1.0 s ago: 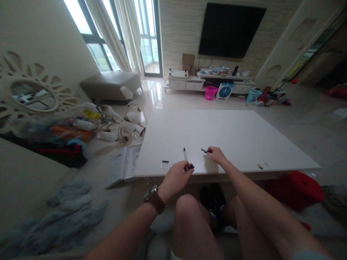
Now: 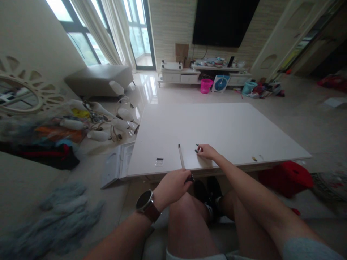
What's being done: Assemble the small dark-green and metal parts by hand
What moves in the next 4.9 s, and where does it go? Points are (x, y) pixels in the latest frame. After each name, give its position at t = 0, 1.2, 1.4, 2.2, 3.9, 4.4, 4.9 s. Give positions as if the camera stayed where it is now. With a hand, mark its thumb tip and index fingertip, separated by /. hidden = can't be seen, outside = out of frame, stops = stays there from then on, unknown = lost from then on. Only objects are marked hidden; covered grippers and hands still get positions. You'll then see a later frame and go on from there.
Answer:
dark-green razor cartridge: (197, 151) (199, 149) (200, 149) (200, 148) (199, 142) stops
dark-green razor cartridge: (160, 159) (160, 159) (160, 159) (160, 159) (160, 159) (164, 157) (167, 156)
left hand: (191, 182)/(189, 183) (190, 186)/(189, 186) (190, 186)/(189, 187) (191, 186)/(189, 187) (192, 174)/(192, 176) stops
right hand: (199, 153)/(198, 151) (202, 151)/(200, 150) (203, 152)/(199, 151) (203, 152)/(198, 149) (163, 163)/(159, 159) unknown

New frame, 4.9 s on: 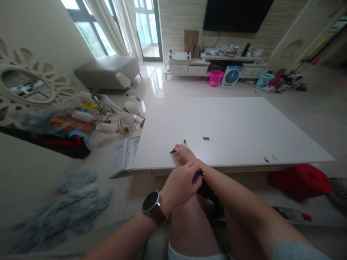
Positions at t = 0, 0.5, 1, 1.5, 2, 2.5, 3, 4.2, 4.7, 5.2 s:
metal razor handle: (198, 173) (199, 174) (198, 174) (199, 175) (199, 175) (199, 176) (200, 176) (200, 177) (200, 177) (190, 166)
dark-green razor cartridge: (172, 152) (173, 155) (174, 155) (174, 155) (174, 155) (174, 156) (174, 155) (175, 155) (168, 155) (179, 146)
left hand: (199, 176)/(199, 177) (200, 177)/(199, 177) (200, 177)/(199, 178) (199, 177)/(199, 178) (200, 178)/(199, 178) (200, 178)/(199, 179) (200, 179)/(200, 179) (202, 180)/(200, 180) (201, 179)/(200, 179) (192, 166)/(193, 170)
right hand: (175, 155)/(173, 153) (176, 154)/(175, 155) (177, 154)/(175, 156) (177, 155)/(175, 156) (176, 155)/(175, 155) (177, 156)/(175, 155) (177, 156)/(175, 155) (177, 155)/(177, 155) (171, 155)/(170, 156) (181, 146)/(181, 148)

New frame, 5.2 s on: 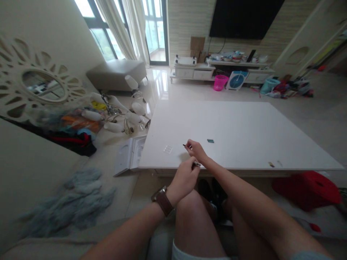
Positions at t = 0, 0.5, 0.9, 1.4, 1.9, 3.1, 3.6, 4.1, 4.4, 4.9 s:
metal razor handle: (196, 165) (194, 164) (193, 164) (189, 159) (188, 165) (187, 162) (189, 160) (188, 162) (187, 162) (189, 165)
dark-green razor cartridge: (185, 146) (204, 136) (190, 147) (191, 146) (191, 147) (194, 149) (193, 150) (192, 152) (193, 149) (196, 144)
right hand: (186, 147)/(187, 149) (205, 137)/(209, 140) (191, 146)/(195, 148) (193, 146)/(197, 150) (192, 148)/(196, 152) (192, 153)/(195, 148) (194, 155)/(195, 149) (193, 157)/(193, 150) (194, 151)/(194, 148) (197, 145)/(196, 144)

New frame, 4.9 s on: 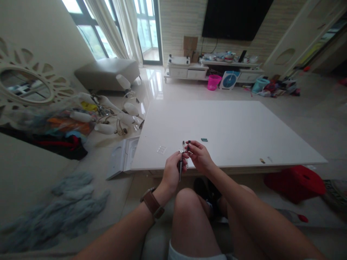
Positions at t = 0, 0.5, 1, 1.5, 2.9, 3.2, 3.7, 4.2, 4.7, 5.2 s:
metal razor handle: (181, 165) (181, 164) (181, 164) (181, 164) (182, 164) (184, 161) stops
dark-green razor cartridge: (188, 144) (186, 146) (185, 147) (183, 149) (184, 149) (186, 149) (187, 149) stops
left hand: (182, 153)/(187, 158) (184, 154)/(188, 160) (183, 154)/(188, 160) (183, 154)/(187, 161) (184, 152)/(185, 163) (187, 151)/(185, 163) (188, 152)/(188, 163) (190, 156)/(192, 160) (191, 156)/(192, 160) (192, 159)/(193, 163)
right hand: (189, 145)/(188, 144) (186, 147)/(189, 147) (186, 148)/(189, 147) (186, 148)/(186, 148) (189, 149)/(185, 149) (190, 149)/(185, 148) (191, 150)/(188, 149) (192, 151)/(192, 152) (193, 151)/(192, 151) (194, 155)/(194, 153)

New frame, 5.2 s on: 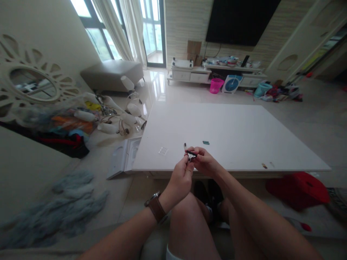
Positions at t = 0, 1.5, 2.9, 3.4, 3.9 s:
metal razor handle: (189, 162) (189, 163) (191, 162) (188, 179) (190, 188)
dark-green razor cartridge: (191, 153) (192, 153) (193, 155) (183, 162) (186, 169)
left hand: (194, 161)/(196, 165) (194, 160)/(195, 165) (197, 162)/(194, 168) (182, 152)/(177, 176) (189, 162)/(178, 180)
right hand: (197, 157)/(197, 156) (197, 156)/(190, 148) (198, 154)/(191, 152) (192, 160)/(184, 159) (191, 170)/(180, 167)

